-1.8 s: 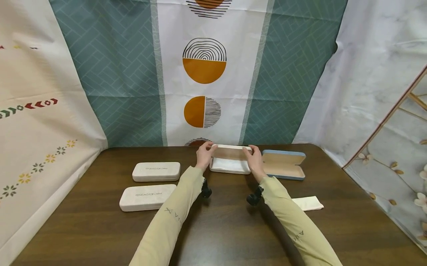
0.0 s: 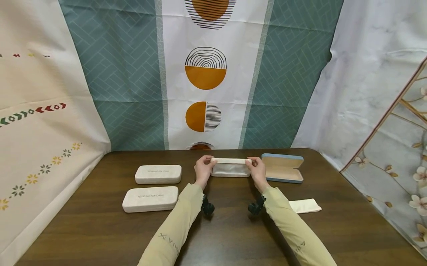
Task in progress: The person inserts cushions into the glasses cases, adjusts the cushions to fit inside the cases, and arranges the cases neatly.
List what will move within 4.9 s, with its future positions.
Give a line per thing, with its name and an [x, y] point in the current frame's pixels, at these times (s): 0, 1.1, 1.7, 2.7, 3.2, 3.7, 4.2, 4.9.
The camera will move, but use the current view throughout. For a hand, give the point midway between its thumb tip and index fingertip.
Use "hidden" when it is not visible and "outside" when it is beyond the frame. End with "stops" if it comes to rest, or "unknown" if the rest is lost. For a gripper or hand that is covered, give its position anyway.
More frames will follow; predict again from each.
white glasses case: [231, 168] [231, 168] [230, 168] [230, 168] [226, 169] [221, 172] stops
left hand: [213, 159] [214, 160] [214, 161] [213, 166] [209, 169] [204, 170] [203, 166] [260, 176]
right hand: [245, 160] [246, 161] [245, 162] [245, 166] [242, 166] [237, 167] [238, 164] [292, 168]

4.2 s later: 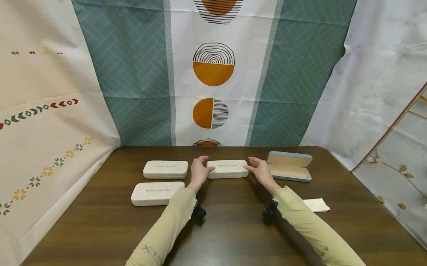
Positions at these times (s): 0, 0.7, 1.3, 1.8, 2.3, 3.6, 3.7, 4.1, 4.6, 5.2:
cream folded cloth cushion: [314, 205] [314, 205] [314, 205] [306, 205] [306, 205] [288, 184] [288, 183] [287, 177] [289, 169] [290, 170]
left hand: [210, 163] [267, 174] [286, 199] [285, 204] [285, 206] [269, 184] [268, 182] [270, 175] [271, 170] [273, 170]
right hand: [245, 162] [300, 167] [320, 197] [318, 200] [319, 201] [303, 182] [303, 181] [303, 174] [305, 170] [305, 169]

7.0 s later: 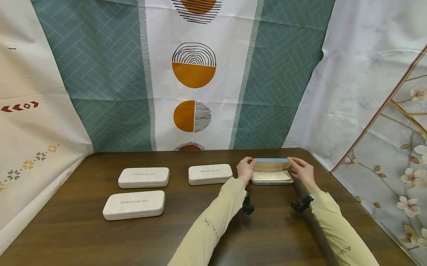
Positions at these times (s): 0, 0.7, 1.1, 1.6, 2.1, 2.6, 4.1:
blue glasses case: [272, 171] [272, 174] [273, 175] [272, 176] [271, 179] [267, 187] [217, 199]
left hand: [253, 159] [255, 166] [256, 168] [256, 174] [254, 176] [248, 185] [195, 198]
right hand: [287, 159] [289, 165] [289, 167] [287, 172] [287, 174] [283, 182] [235, 194]

